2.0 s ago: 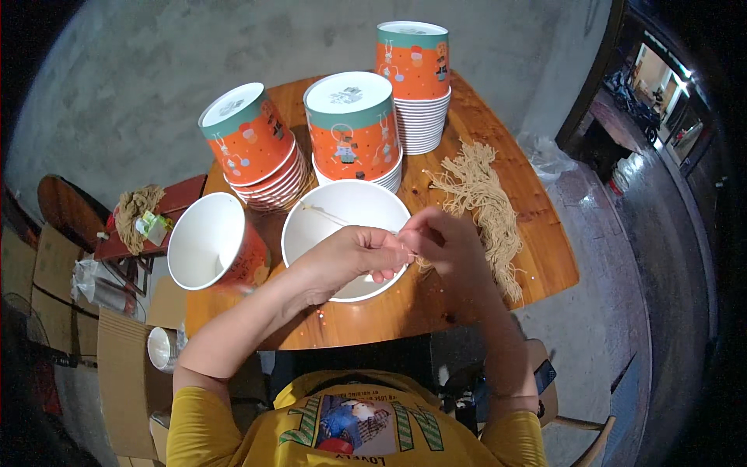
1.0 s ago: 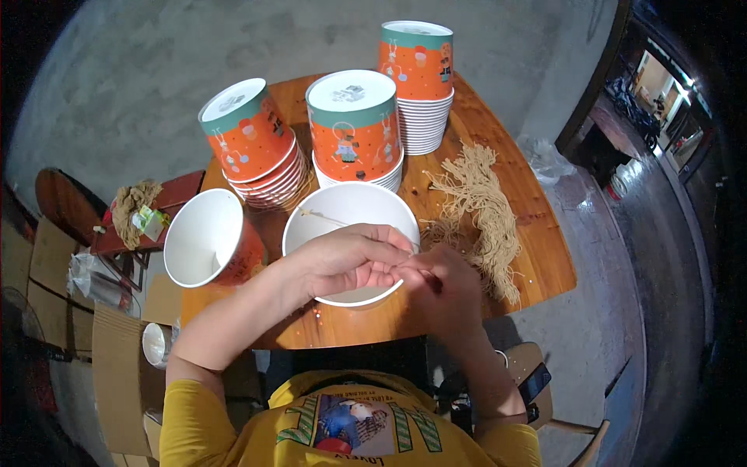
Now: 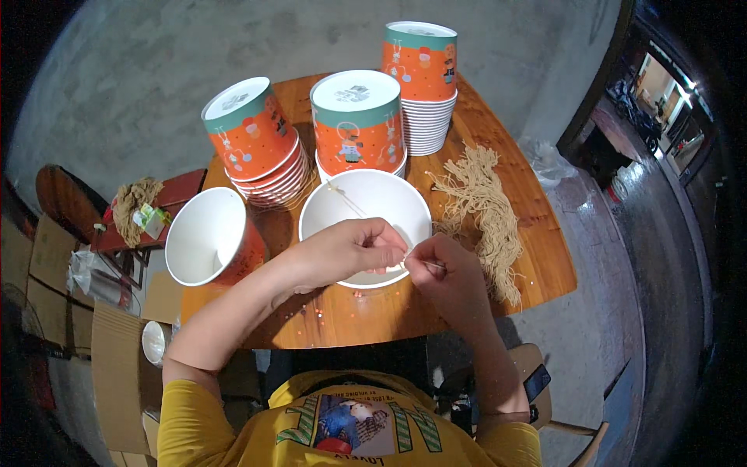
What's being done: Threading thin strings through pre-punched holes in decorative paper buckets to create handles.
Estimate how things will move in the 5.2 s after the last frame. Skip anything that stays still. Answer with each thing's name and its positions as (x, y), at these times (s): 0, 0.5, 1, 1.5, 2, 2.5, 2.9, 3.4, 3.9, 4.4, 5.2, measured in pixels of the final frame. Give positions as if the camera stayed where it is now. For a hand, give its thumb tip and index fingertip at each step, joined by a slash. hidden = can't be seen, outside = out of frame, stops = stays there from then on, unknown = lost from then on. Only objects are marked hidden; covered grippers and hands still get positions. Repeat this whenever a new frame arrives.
left hand: (399, 257)/(399, 254) (395, 260)/(391, 255) (397, 261)/(394, 250) (403, 257)/(397, 238) (410, 259)/(405, 238) (405, 257)/(403, 233) (406, 259)/(405, 235) (405, 260)/(403, 236) (408, 261)/(403, 240) stops
right hand: (409, 266)/(420, 258) (410, 265)/(420, 260) (415, 260)/(421, 258) (417, 264)/(425, 249) (420, 270)/(423, 252) (426, 261)/(432, 250) (416, 265)/(428, 254) stops

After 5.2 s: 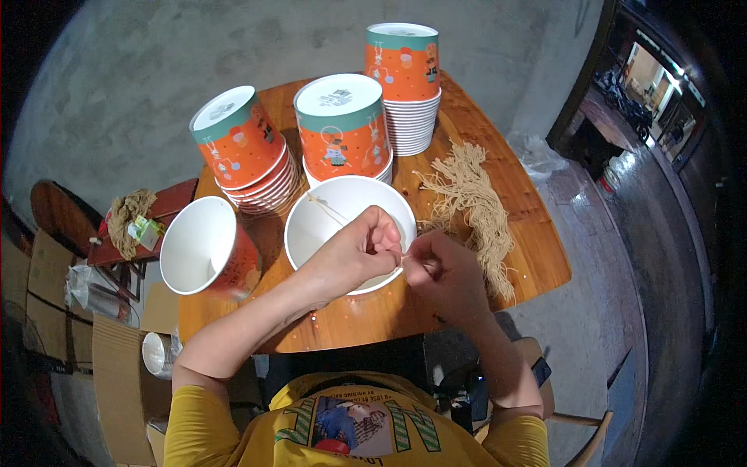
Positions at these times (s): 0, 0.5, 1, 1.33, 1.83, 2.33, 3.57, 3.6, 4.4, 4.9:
orange paper bucket: (349, 229) (348, 228) (350, 227) (352, 228) (347, 229) (347, 228) (338, 232) stops
thin twine string: (344, 223) (344, 223) (342, 219) (347, 225) (348, 225) (348, 222) (358, 227) (358, 225) (369, 219) (376, 213)
left hand: (396, 261)/(397, 239) (396, 261)/(396, 240) (392, 259)/(393, 235) (399, 273)/(403, 250) (376, 267)/(378, 257) (376, 261)/(375, 253) (379, 272)/(389, 256) (380, 271)/(390, 256) (351, 302)/(351, 293) (351, 266)/(337, 271)
right hand: (406, 264)/(413, 255) (409, 261)/(414, 250) (417, 260)/(415, 251) (413, 257)/(416, 252) (409, 261)/(408, 258) (396, 274)/(404, 259) (407, 284)/(414, 272) (406, 286)/(413, 274) (387, 252)/(385, 247) (365, 251)/(370, 247)

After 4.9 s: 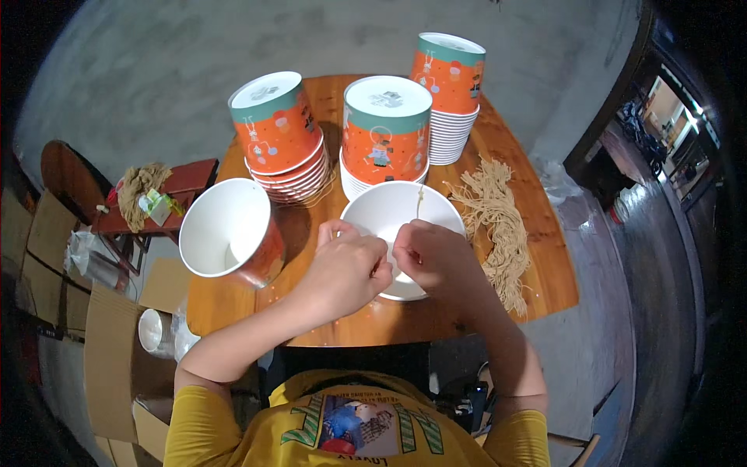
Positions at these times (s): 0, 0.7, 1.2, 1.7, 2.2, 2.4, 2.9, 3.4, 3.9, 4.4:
orange paper bucket: (399, 233) (395, 238) (345, 315) (238, 66) (267, 97) (280, 109) (277, 116) stops
orange paper bucket: (232, 231) (232, 231) (232, 231) (232, 231) (232, 231) (232, 231) (235, 230) (282, 226) stops
thin twine string: hidden hidden hidden hidden hidden hidden hidden (477, 228) (432, 159) (380, 240)
left hand: (387, 266)/(372, 269) (387, 303)/(382, 289) (327, 241)/(332, 241) (142, 131)/(156, 117) (162, 220)/(170, 215) (169, 221)/(174, 215) (218, 278)/(219, 265) (305, 276)/(305, 256) (405, 186)/(411, 165) (357, 265)/(371, 274)
right hand: (401, 253)/(406, 249) (407, 244)/(412, 244) (441, 275)/(427, 255) (327, 87)/(326, 102) (314, 121)/(313, 131) (323, 141)/(321, 150) (423, 232)/(421, 220) (486, 235)/(484, 228) (452, 158)/(449, 161) (450, 174)/(451, 178)

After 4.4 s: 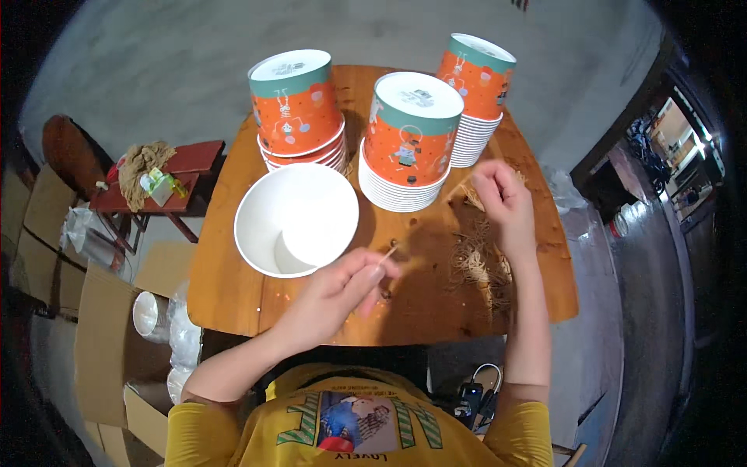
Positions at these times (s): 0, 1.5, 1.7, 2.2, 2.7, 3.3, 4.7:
thin twine string: (399, 243) (314, 309) (317, 309) (327, 306) (336, 286) (333, 264) (346, 238)
left hand: (378, 269)/(389, 277) (310, 329)/(303, 323) (298, 312)/(293, 295) (321, 316)/(314, 303) (280, 283)/(287, 267) (306, 276)/(323, 250) (346, 258)/(352, 233)
right hand: (472, 181)/(472, 185) (325, 319)/(322, 310) (330, 310)/(329, 310) (332, 304)/(330, 313) (338, 290)/(345, 287) (338, 268)/(347, 271) (350, 247)/(351, 241)

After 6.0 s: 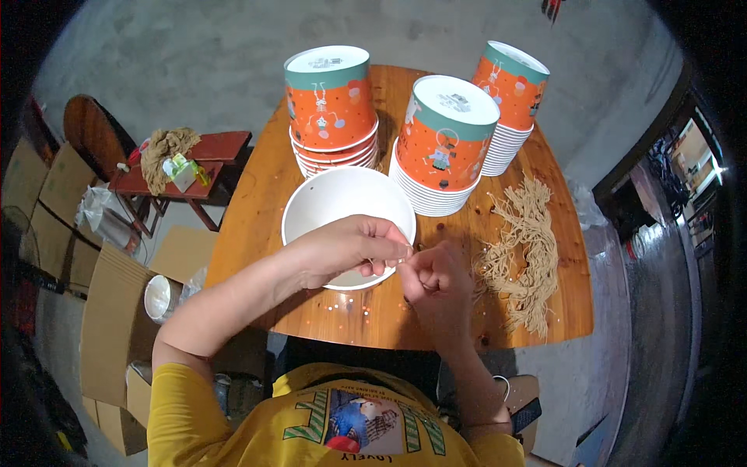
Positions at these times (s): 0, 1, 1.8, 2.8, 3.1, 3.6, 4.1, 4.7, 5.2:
left hand: (407, 251)/(406, 257) (407, 256)/(407, 257) (398, 260)/(406, 232) (389, 261)/(387, 252) (388, 262)/(386, 253) (400, 264)/(402, 237) stops
right hand: (399, 267)/(413, 266) (405, 273)/(412, 270) (404, 263)/(416, 255) (402, 268)/(411, 267) (403, 268)/(411, 267) (412, 263)/(417, 256) (412, 270)/(415, 256) (416, 261)/(418, 258) (414, 258)/(414, 254)

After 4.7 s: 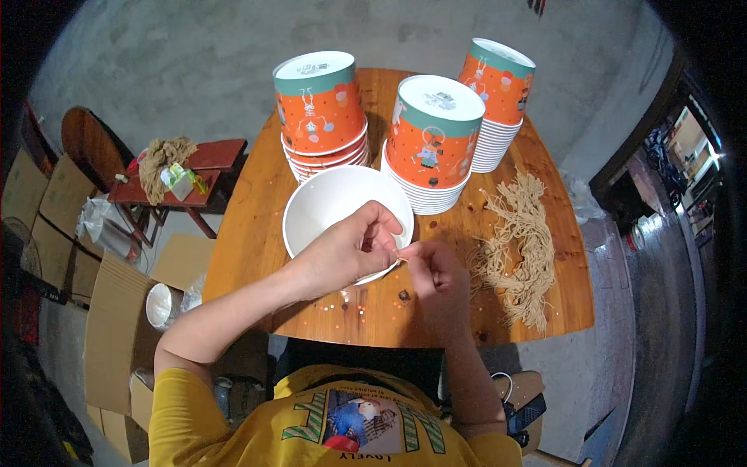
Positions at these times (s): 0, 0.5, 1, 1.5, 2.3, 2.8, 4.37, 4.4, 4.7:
orange paper bucket: (348, 219) (343, 219) (345, 222) (348, 222) (345, 221) (354, 224) (349, 230) (349, 230) (355, 236)
thin twine string: (399, 257) (396, 254) (400, 251) (401, 250) (404, 258) (376, 256) (349, 245) (349, 246) (342, 246)
left hand: (393, 261)/(394, 235) (387, 259)/(392, 232) (390, 257)/(389, 233) (393, 262)/(398, 241) (392, 254)/(389, 253) (368, 245)/(361, 242) (330, 284)/(327, 267) (332, 290)/(333, 270) (320, 296)/(324, 278)
right hand: (406, 258)/(408, 255) (404, 255)/(404, 252) (400, 259)/(405, 248) (407, 259)/(410, 253) (402, 268)/(411, 252) (390, 273)/(399, 267) (363, 226)/(375, 225) stops

